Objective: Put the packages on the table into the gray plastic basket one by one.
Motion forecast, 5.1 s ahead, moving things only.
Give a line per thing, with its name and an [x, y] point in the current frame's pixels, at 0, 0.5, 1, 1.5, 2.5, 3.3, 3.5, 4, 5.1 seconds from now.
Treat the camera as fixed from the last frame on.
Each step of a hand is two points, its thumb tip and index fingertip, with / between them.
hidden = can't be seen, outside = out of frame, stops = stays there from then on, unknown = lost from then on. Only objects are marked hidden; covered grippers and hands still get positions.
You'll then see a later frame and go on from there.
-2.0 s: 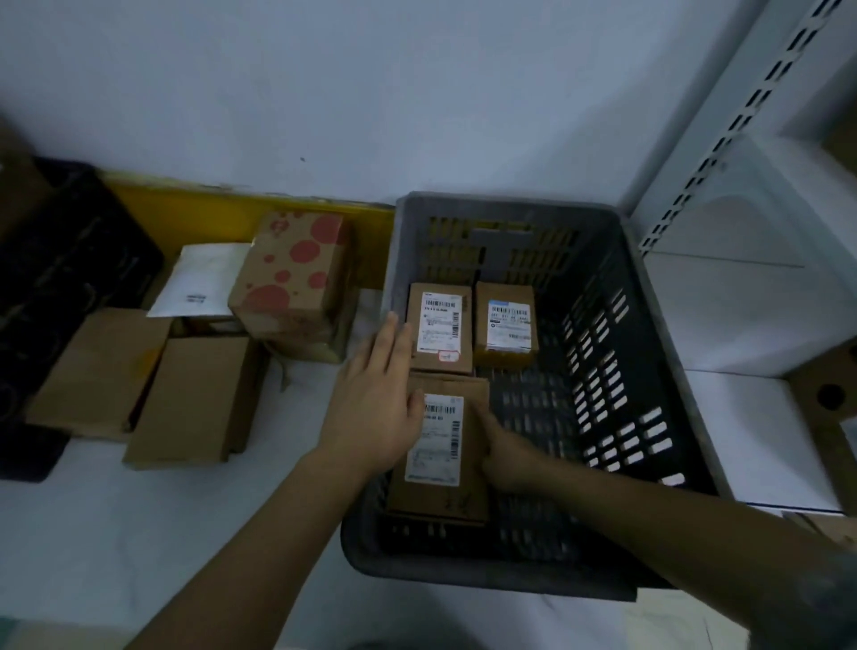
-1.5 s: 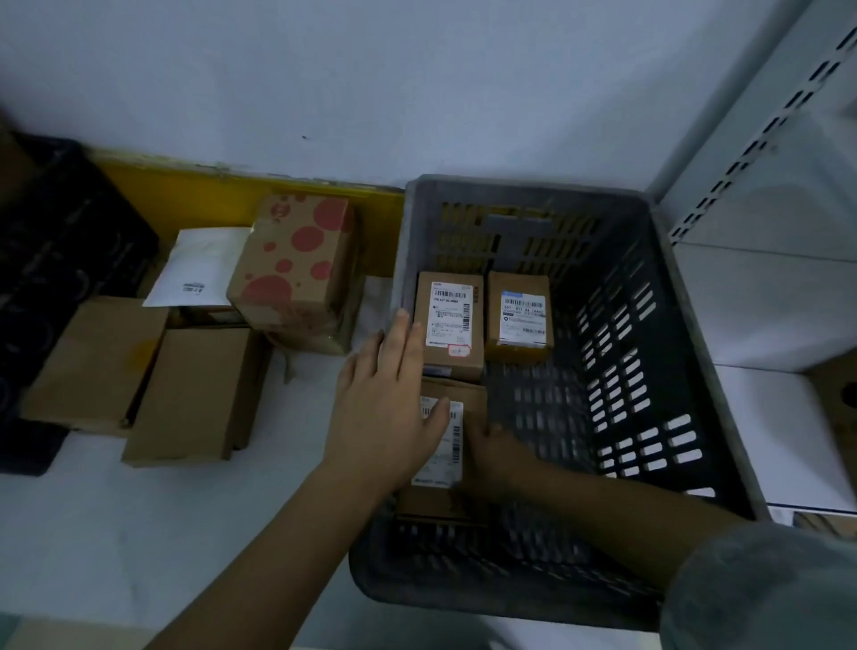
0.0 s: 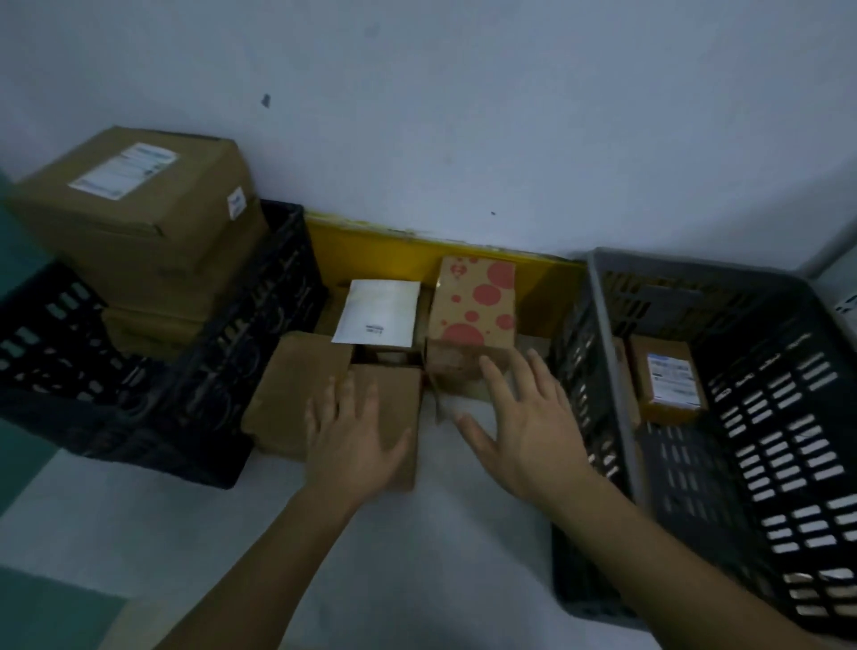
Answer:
flat brown box with white label: [388, 418] [388, 418] [366, 422] [349, 379] [371, 398] [380, 336] [429, 343] [745, 401] [595, 497]
left hand: [408, 424]/[368, 379] [347, 454]/[331, 410] [337, 461]/[328, 437] [353, 392]/[355, 383] [290, 302]/[240, 277] [358, 318]/[337, 270] [406, 323]/[392, 269] [601, 411]/[588, 357] [627, 455]/[588, 384]
right hand: [460, 410]/[489, 359] [378, 463]/[420, 423] [389, 461]/[400, 454] [358, 431]/[380, 399] [441, 389]/[430, 354] [433, 379]/[467, 317] [466, 397]/[510, 317] [804, 452]/outside [608, 542]/[614, 454]

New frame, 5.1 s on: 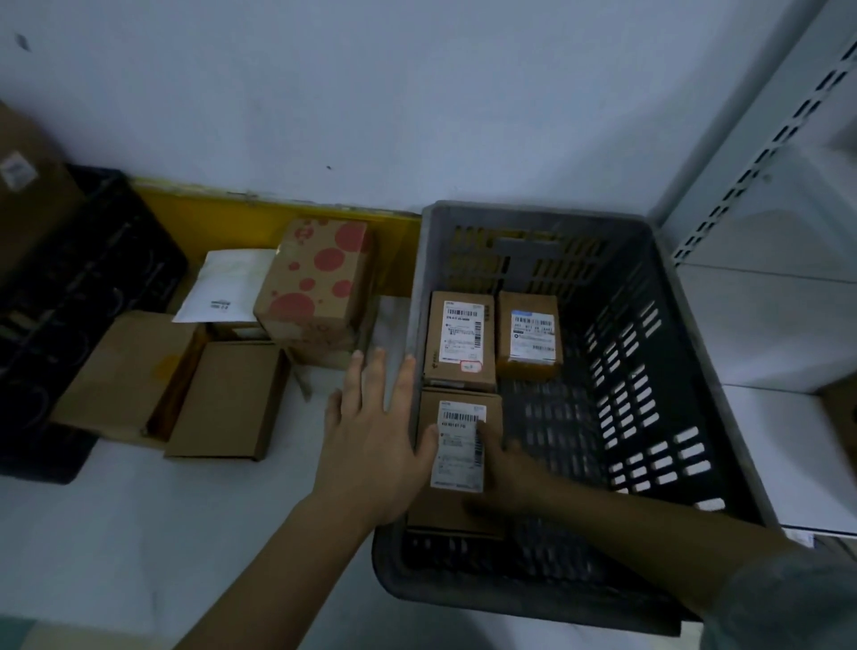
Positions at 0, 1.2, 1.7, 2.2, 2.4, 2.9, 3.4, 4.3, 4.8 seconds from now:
flat brown box with white label: [458, 460] [440, 444] hidden hidden hidden hidden hidden hidden hidden
flat brown box with handwriting: [228, 399] [228, 399] [228, 399] [236, 396] [231, 397] [125, 356] [95, 344] [94, 319] [89, 317]
left hand: [434, 424]/[405, 352] [225, 393]/[206, 347] [159, 437]/[157, 386] [170, 443]/[174, 394] [171, 447]/[179, 399] [119, 367]/[149, 349] [68, 343]/[113, 333] [45, 278]/[97, 271] [94, 279]/[112, 255]
right hand: [464, 503]/[483, 415] [291, 399]/[345, 328] [225, 450]/[278, 404] [256, 433]/[274, 429] [238, 430]/[266, 420] [91, 429]/[135, 393] [114, 404]/[160, 367] [144, 334]/[208, 261] [132, 371]/[133, 297]

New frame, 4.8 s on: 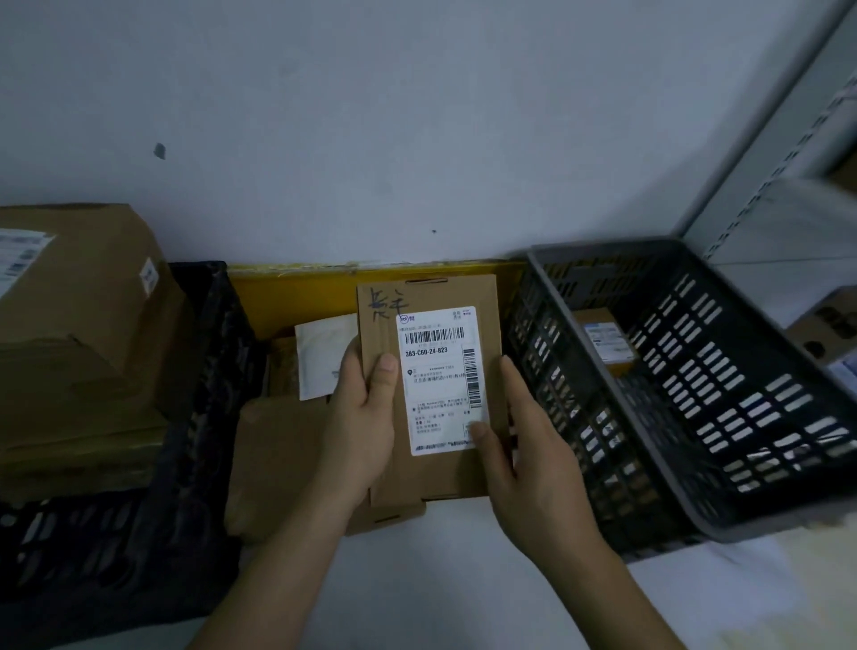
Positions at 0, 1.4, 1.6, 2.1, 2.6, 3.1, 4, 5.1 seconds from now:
flat brown box with handwriting: [433, 389] [618, 448] [615, 448] [614, 450] [741, 447] stops
flat brown box with red-bordered stickers: [388, 516] [388, 516] [388, 516] [388, 516] [388, 516] [388, 516] [376, 472] [386, 390]
left hand: [385, 359]/[388, 335] [661, 426]/[604, 366] [657, 425]/[603, 366] [651, 425]/[600, 367] [567, 399]/[511, 359] [376, 487]/[336, 445] [341, 514]/[320, 493] [345, 377]/[321, 360]
right hand: [475, 428]/[508, 358] [651, 463]/[622, 403] [637, 477]/[613, 404] [629, 489]/[604, 412] [663, 360]/[659, 315] [431, 474]/[442, 421] [397, 495]/[408, 469] [441, 445]/[459, 395]

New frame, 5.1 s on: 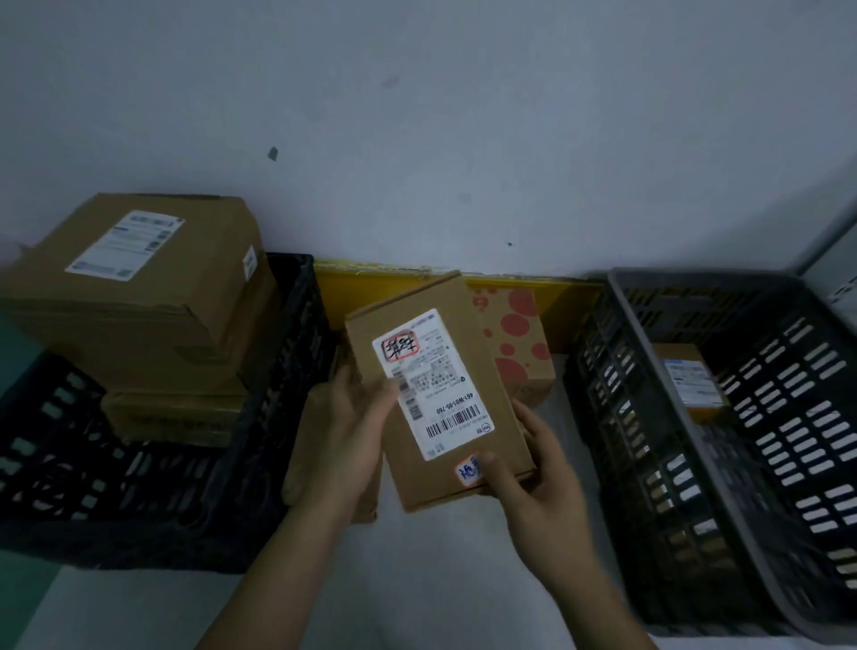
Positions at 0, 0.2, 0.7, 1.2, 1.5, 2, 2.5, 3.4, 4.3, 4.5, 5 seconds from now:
flat brown box with red-bordered stickers: [437, 391] [453, 424] [439, 413] [509, 428] [681, 452] outside [708, 482] [720, 493] stops
brown box with yellow tape: [315, 442] [315, 442] [315, 442] [315, 442] [315, 442] [315, 442] [315, 442] [315, 442] [338, 439] [338, 436] [351, 475]
left hand: [399, 373]/[378, 354] [436, 387]/[396, 302] [412, 384]/[411, 367] [471, 386]/[451, 338] [619, 409]/[602, 349] [723, 447]/[672, 395] [716, 461]/[670, 406] [633, 437]/[584, 387] [385, 485]/[328, 439] [393, 484]/[335, 442] [388, 540]/[334, 485]
right hand: [484, 455]/[509, 408] [508, 440]/[526, 379] [516, 422]/[562, 356] [547, 476]/[582, 401] [710, 483]/[764, 414] outside [712, 491]/[691, 431] [736, 422]/[729, 368] [410, 508]/[432, 457] [416, 496]/[437, 451] [412, 507]/[434, 473]

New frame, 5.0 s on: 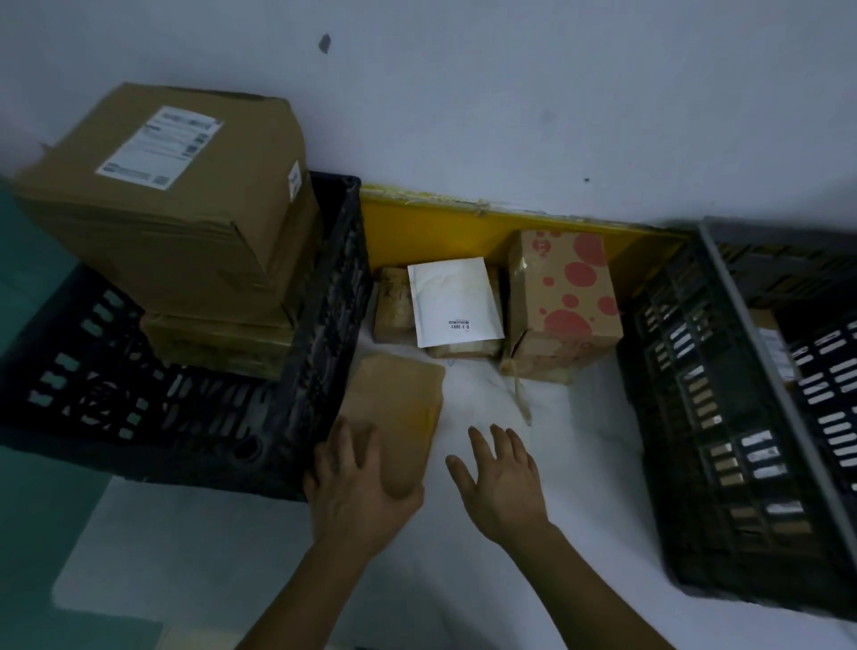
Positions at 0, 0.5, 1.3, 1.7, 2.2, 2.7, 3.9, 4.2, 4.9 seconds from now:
brown box with yellow tape: [388, 420] [425, 403] [476, 371] [499, 363] outside outside [800, 442] [814, 445] [828, 446]
left hand: [427, 487]/[371, 428] [376, 452]/[392, 429] [448, 413]/[438, 366] [460, 385]/[467, 361] outside outside/[844, 395] [846, 438]/[778, 362] [836, 425]/[779, 362] [606, 459]/[543, 397]
right hand: [453, 458]/[474, 425] [456, 465]/[463, 425] [529, 453]/[573, 410] [555, 440]/[545, 436] outside outside [791, 483]/[821, 397] [802, 456]/[816, 388] [700, 417]/[711, 355]

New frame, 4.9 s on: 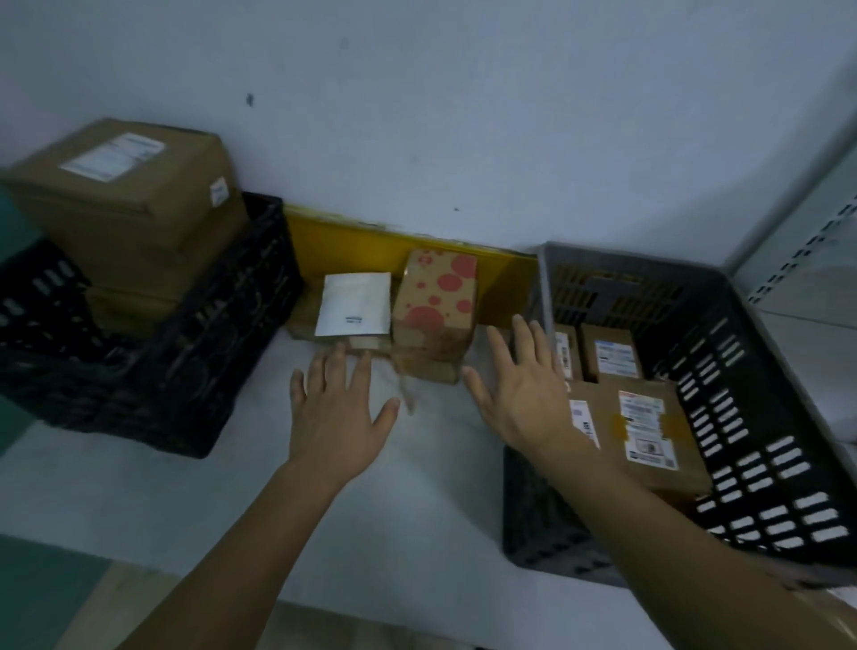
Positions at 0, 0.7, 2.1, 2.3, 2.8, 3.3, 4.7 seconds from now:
white padded envelope: [355, 304] [355, 304] [372, 298] [365, 308] [370, 322] [380, 298] [571, 343]
left hand: [393, 398]/[362, 355] [308, 358]/[284, 326] [307, 289]/[323, 298] [315, 292]/[319, 279] [293, 270]/[282, 249] [331, 290]/[340, 282] [580, 375]/[552, 320]
right hand: [466, 367]/[493, 328] [333, 359]/[350, 320] [358, 315]/[356, 294] [353, 336]/[352, 316] [403, 313]/[389, 298] [416, 285]/[453, 258] [606, 356]/[609, 334]

